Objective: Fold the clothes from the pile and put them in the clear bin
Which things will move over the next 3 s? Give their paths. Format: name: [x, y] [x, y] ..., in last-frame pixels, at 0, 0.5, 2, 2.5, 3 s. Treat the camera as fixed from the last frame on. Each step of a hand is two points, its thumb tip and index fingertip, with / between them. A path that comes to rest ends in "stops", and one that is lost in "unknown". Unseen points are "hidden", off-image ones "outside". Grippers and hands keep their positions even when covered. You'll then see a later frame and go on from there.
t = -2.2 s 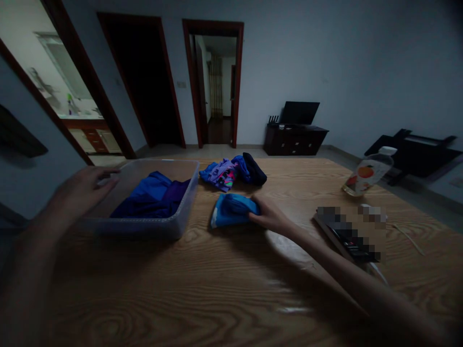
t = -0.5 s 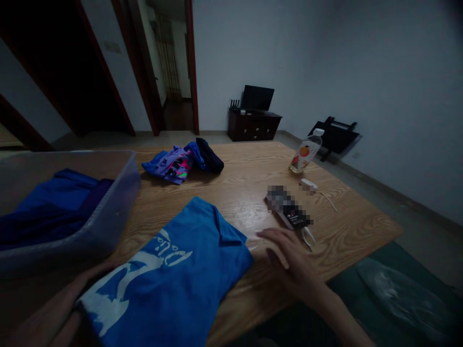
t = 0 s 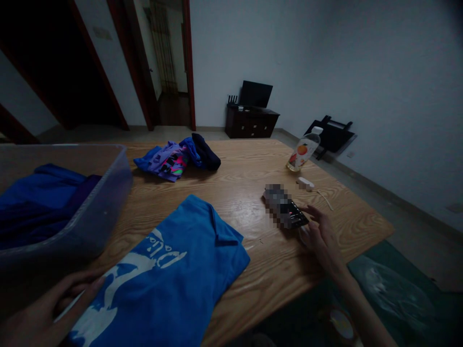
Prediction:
blue T-shirt with white print: hidden [175, 277] [222, 262] [211, 241] [207, 240]
right hand: [309, 221]/[306, 206] [269, 217]/[262, 209] [245, 192]/[243, 191] [233, 189]/[225, 188] [233, 300]/[219, 300]

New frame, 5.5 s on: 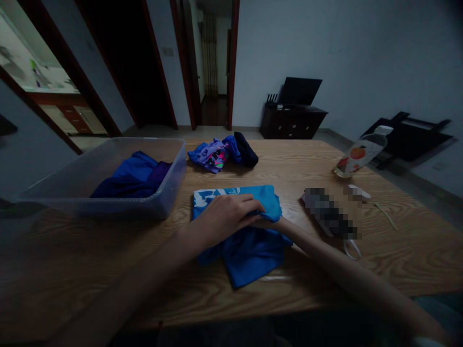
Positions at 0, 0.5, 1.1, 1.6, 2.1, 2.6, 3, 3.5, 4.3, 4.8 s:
blue T-shirt with white print: [245, 231] [246, 226] [244, 226] [246, 230] [243, 225] [235, 218] [236, 218] [233, 215] [238, 220] [237, 219]
left hand: [259, 218]/[262, 213] [233, 260]/[241, 232] [200, 244]/[220, 228] [244, 230]/[240, 210] [244, 187]/[241, 189] [247, 183]/[244, 186] [248, 184]/[245, 186] [249, 181]/[243, 183] [256, 211]/[251, 210] [206, 245]/[224, 235]

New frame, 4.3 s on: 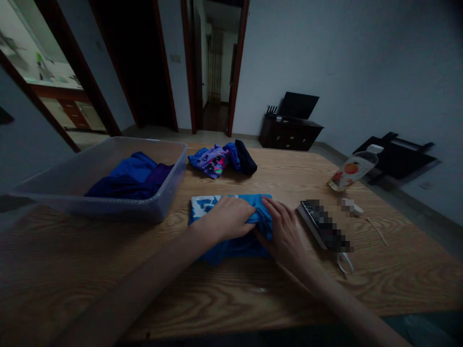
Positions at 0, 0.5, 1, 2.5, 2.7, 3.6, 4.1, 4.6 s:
blue T-shirt with white print: [235, 228] [234, 227] [237, 225] [237, 238] [238, 248] [227, 277] [208, 278] [173, 281]
left hand: [253, 220]/[248, 219] [201, 253]/[220, 242] [194, 221]/[216, 214] [207, 207]/[212, 207] [201, 227]/[215, 225] [246, 265]/[235, 249] [222, 265]/[233, 246] outside/[175, 282]
right hand: [258, 225]/[263, 204] [269, 241]/[263, 242] [280, 217]/[266, 213] [265, 202]/[260, 201] [278, 223]/[273, 221] [259, 263]/[248, 235] [240, 241]/[228, 225] [226, 272]/[215, 259]

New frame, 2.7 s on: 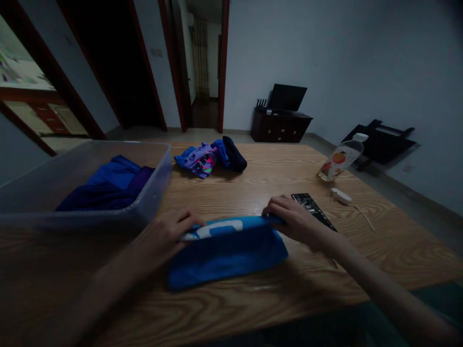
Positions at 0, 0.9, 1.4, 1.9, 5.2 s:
blue T-shirt with white print: [227, 251] [221, 280] [200, 286] [171, 292] [82, 206]
left hand: [189, 232]/[203, 228] [238, 266]/[227, 250] [205, 275]/[221, 250] outside/[159, 296] [196, 247]/[209, 235]
right hand: [268, 220]/[263, 218] [252, 261]/[239, 235] [229, 243]/[217, 227] [211, 280]/[203, 264] [243, 149]/[243, 148]

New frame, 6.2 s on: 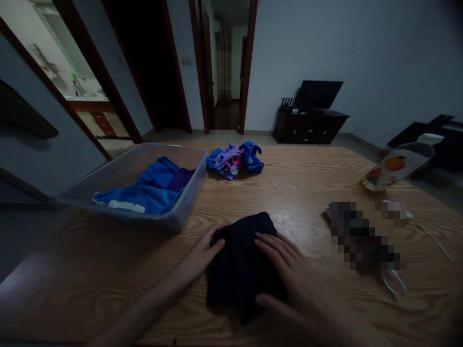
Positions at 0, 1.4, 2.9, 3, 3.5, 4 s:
dark navy garment: [245, 265] [234, 264] [255, 282] [256, 285] [251, 282] [267, 270]
left hand: [229, 239]/[229, 227] [213, 283]/[216, 251] [195, 276]/[208, 267] [198, 265]/[209, 257] [192, 274]/[202, 265] [199, 221]/[203, 209]
right hand: [260, 289]/[258, 238] [278, 254]/[267, 222] [345, 334]/[321, 320] [342, 322]/[321, 310] outside/[310, 321] [348, 240]/[338, 233]

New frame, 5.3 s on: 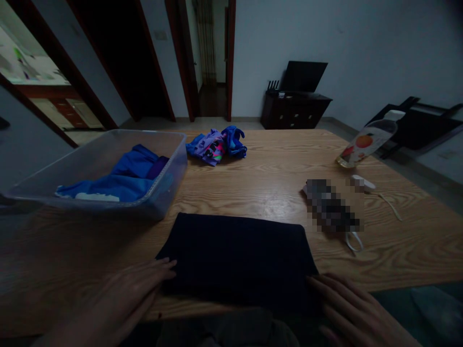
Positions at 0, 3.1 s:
dark navy garment: [240, 260] [258, 258]
right hand: [327, 317]/[316, 301] [289, 255]/[270, 247]

